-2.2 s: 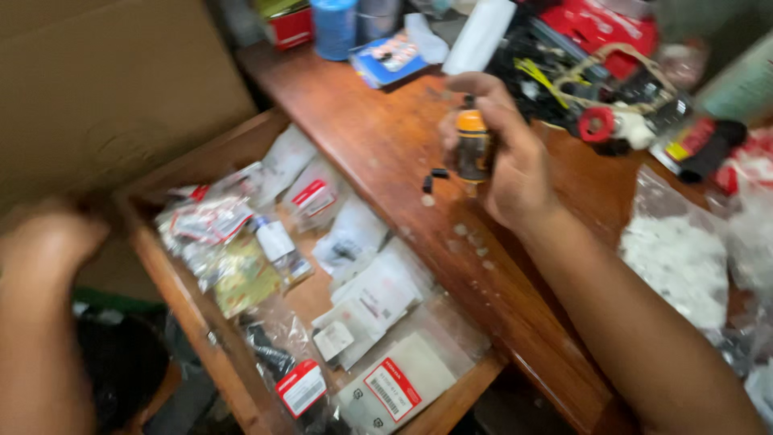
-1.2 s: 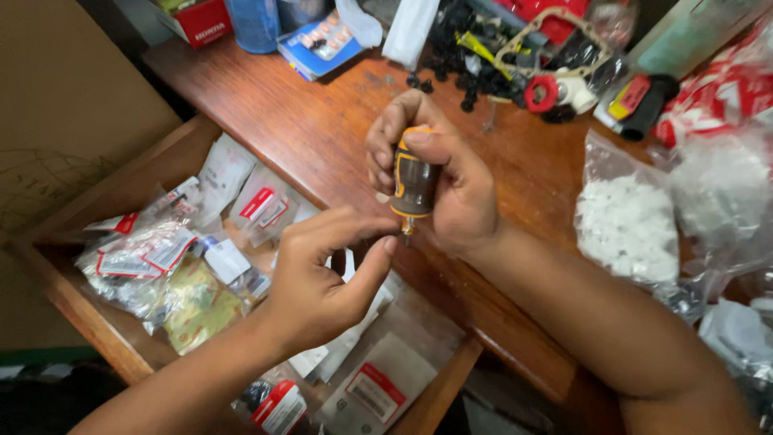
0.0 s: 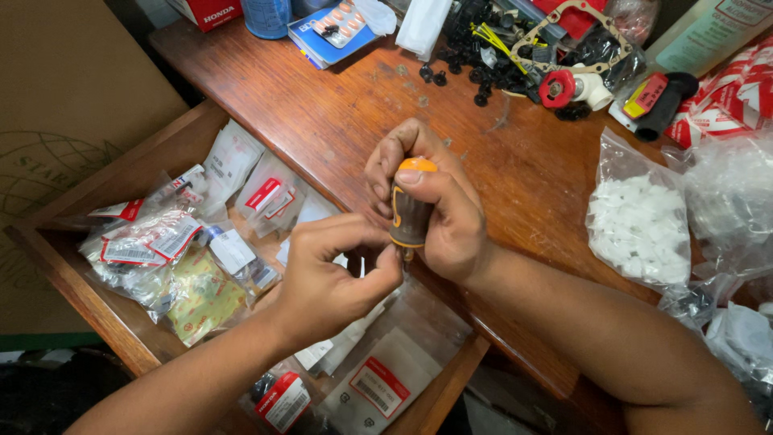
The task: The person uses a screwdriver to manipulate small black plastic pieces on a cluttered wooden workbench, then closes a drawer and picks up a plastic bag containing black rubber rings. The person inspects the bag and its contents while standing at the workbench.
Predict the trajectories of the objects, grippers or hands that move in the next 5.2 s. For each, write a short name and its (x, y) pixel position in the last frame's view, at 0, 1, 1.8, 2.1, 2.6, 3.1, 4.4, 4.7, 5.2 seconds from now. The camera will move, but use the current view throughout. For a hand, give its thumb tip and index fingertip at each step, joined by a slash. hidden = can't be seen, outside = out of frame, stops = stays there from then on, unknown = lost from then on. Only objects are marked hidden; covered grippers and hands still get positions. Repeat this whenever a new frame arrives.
stubby orange and black screwdriver: (412, 210) (413, 207) (414, 203) (411, 205) (417, 198) (395, 166) (407, 160) (399, 167) (409, 169)
left hand: (396, 252)/(396, 251) (398, 257)/(400, 258) (392, 248)/(393, 236) (392, 250)/(387, 243) (392, 246)/(395, 244) (361, 210)/(360, 208) (376, 224)/(373, 208) (369, 221)/(366, 214) (374, 226)/(375, 212)
right hand: (412, 176)/(396, 168) (417, 168)/(397, 164) (419, 169)/(404, 156) (418, 168)/(402, 158) (436, 156)/(410, 154) (371, 156)/(385, 133) (370, 156)/(415, 122) (368, 165)/(405, 120) (388, 156)/(414, 123)

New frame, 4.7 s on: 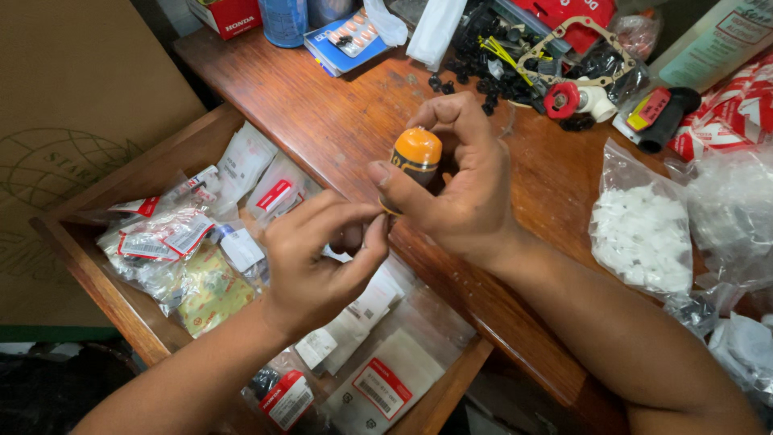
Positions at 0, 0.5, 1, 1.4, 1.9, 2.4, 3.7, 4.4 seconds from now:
stubby orange and black screwdriver: (411, 169) (420, 172) (419, 168) (424, 168) (425, 168) (424, 175) (417, 184) (418, 169)
left hand: (381, 221)/(378, 214) (386, 225)/(387, 211) (394, 229)/(393, 214) (391, 228)/(392, 217) (390, 227)/(393, 220) (393, 227)/(393, 225) (393, 242)/(387, 237) (393, 230)/(387, 222)
right hand: (381, 166)/(418, 125) (400, 158)/(426, 128) (390, 154)/(428, 127) (397, 160)/(430, 134) (399, 158)/(431, 132) (411, 155)/(427, 131) (433, 168)/(409, 136) (396, 175)/(417, 130)

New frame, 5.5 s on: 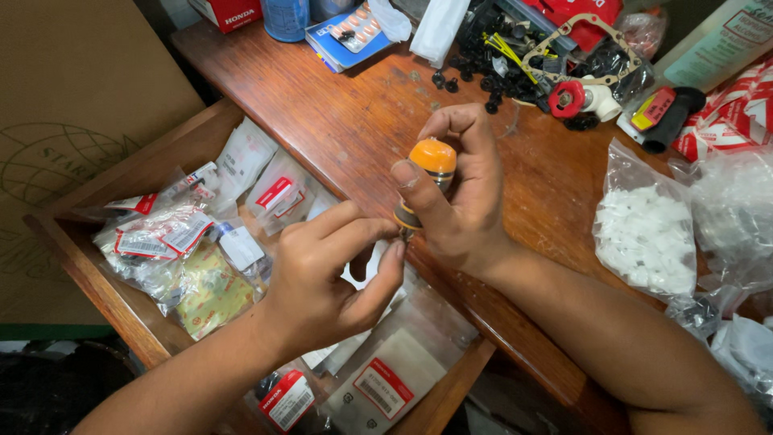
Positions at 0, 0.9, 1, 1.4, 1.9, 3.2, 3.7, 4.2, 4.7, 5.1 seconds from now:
stubby orange and black screwdriver: (425, 181) (424, 192) (425, 185) (420, 184) (426, 185) (431, 198) (432, 198) (418, 195) (426, 171) (418, 181)
small scrap of pale tape: hidden hidden hidden hidden hidden (411, 253) (402, 246) (404, 234) (406, 221) (408, 228)
left hand: (398, 248)/(395, 234) (393, 250)/(392, 236) (397, 244)/(394, 231) (392, 238)/(392, 231) (398, 249)/(399, 238) (394, 252)/(403, 253) (401, 254)/(397, 247) (389, 240)/(382, 240) (401, 243)/(395, 229) (402, 234)/(393, 217)
right hand: (398, 169)/(432, 145) (421, 171)/(426, 140) (412, 175)/(431, 142) (439, 164)/(415, 135) (387, 179)/(424, 154) (481, 150)/(421, 150) (459, 173)/(437, 148) (435, 172)/(427, 141) (460, 121)/(423, 119) (454, 139)/(422, 135)

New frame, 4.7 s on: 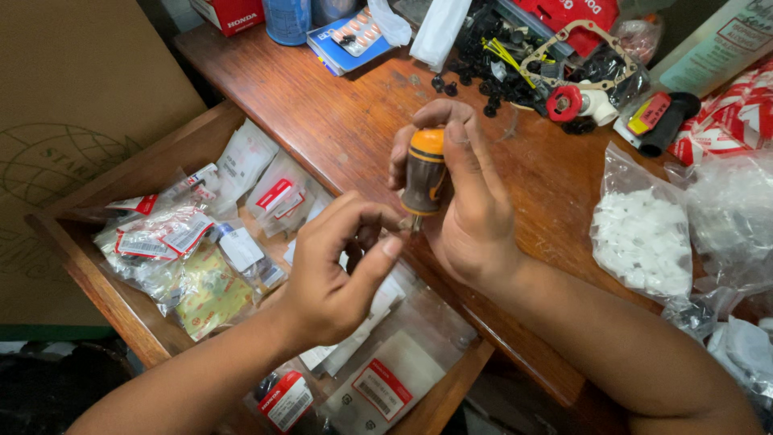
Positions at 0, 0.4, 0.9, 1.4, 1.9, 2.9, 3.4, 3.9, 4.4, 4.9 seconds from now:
stubby orange and black screwdriver: (425, 175) (418, 184) (426, 191) (442, 201) (423, 183) (428, 187) (439, 174) (423, 171) (418, 201) (402, 224)
small scrap of pale tape: (406, 224) (408, 231) (410, 239) (418, 250) (408, 238) (421, 252) (399, 228) (365, 193) (365, 189) (364, 186)
left hand: (401, 245)/(395, 231) (402, 236)/(393, 219) (404, 243)/(402, 240) (406, 253)/(409, 247) (396, 245)/(399, 239) (405, 255)/(407, 256) (384, 233)/(404, 223) (358, 201)/(356, 202) (368, 199)/(372, 175) (361, 195)/(370, 197)
right hand: (458, 127)/(423, 124) (452, 144)/(421, 140) (461, 131)/(415, 141) (422, 179)/(410, 146) (418, 166)/(423, 126) (449, 119)/(389, 141) (468, 107)/(407, 135) (385, 188)/(395, 157) (377, 186)/(395, 167) (361, 200)/(382, 194)

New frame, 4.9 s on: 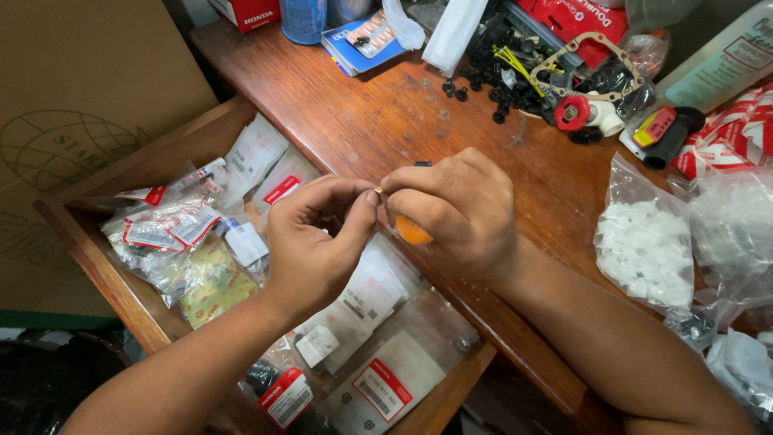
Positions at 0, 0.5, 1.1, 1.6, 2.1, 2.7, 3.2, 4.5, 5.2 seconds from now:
stubby orange and black screwdriver: (414, 227) (413, 232) (421, 218) (427, 201) (411, 205) (400, 212) (423, 187) (479, 169) (482, 167)
left hand: (374, 198)/(382, 200) (364, 190)/(371, 194) (369, 192)/(376, 187) (370, 191)/(370, 190) (354, 198)/(356, 200) (359, 199)/(363, 201) (357, 204)/(359, 204) (317, 187)/(315, 188) (143, 147)/(95, 153)
right hand: (375, 203)/(398, 198) (377, 209)/(397, 205) (381, 200)/(400, 188) (389, 200)/(393, 182) (375, 209)/(383, 190) (374, 209)/(384, 197) (392, 203)/(410, 151) (558, 157)/(467, 121) (566, 156)/(474, 121)

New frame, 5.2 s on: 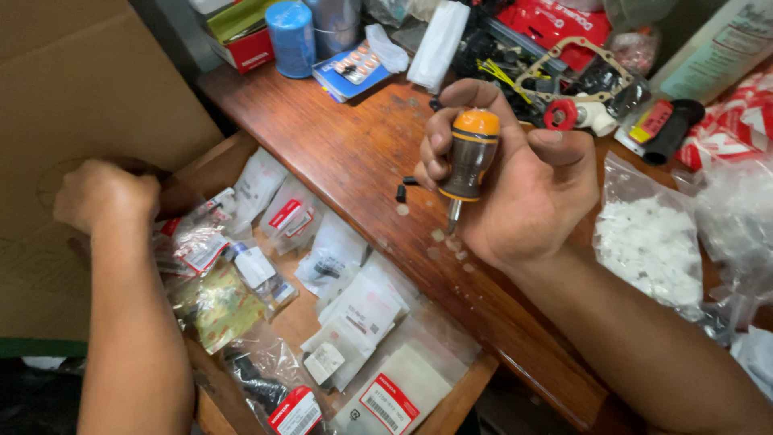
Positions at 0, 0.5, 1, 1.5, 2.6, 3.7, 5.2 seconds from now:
stubby orange and black screwdriver: (467, 160) (469, 170) (393, 170) (383, 165) (354, 216) (353, 216) (363, 207)
left hand: (153, 175)/(110, 184) (154, 164)/(138, 161) (364, 244)/(366, 227) (332, 219)/(339, 222) (280, 192)/(289, 202) (302, 200)/(304, 221) (297, 193)/(299, 217)
right hand: (552, 138)/(456, 114) (542, 141)/(455, 126) (409, 165)/(399, 121) (395, 165)/(397, 123) (343, 241)/(352, 192) (344, 236)/(355, 192) (408, 174)/(364, 172)

